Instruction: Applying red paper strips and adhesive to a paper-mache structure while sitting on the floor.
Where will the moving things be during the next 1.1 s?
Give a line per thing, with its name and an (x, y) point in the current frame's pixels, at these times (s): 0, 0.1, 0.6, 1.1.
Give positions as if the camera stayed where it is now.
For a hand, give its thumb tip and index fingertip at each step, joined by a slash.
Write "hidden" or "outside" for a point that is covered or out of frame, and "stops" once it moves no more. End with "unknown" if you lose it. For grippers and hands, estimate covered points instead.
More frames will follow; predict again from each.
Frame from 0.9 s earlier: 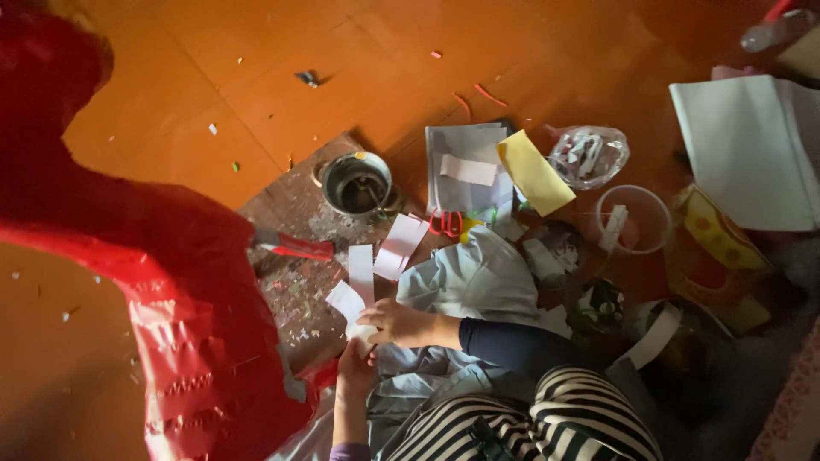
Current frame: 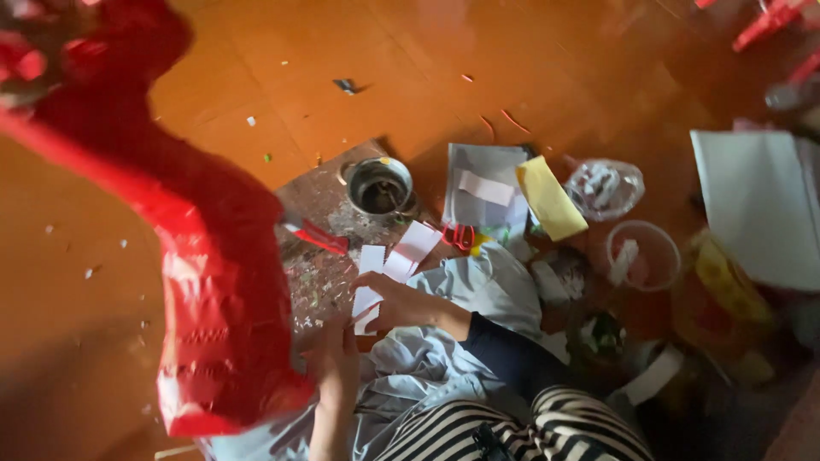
red paper strip with white back: (366, 310) (368, 310) (184, 206) (142, 103)
left hand: (350, 327)/(348, 319) (347, 332)/(345, 322) outside/(12, 295) outside
right hand: (370, 328)/(355, 292) (373, 319)/(360, 297) (334, 176)/(316, 154) (260, 123)/(252, 123)

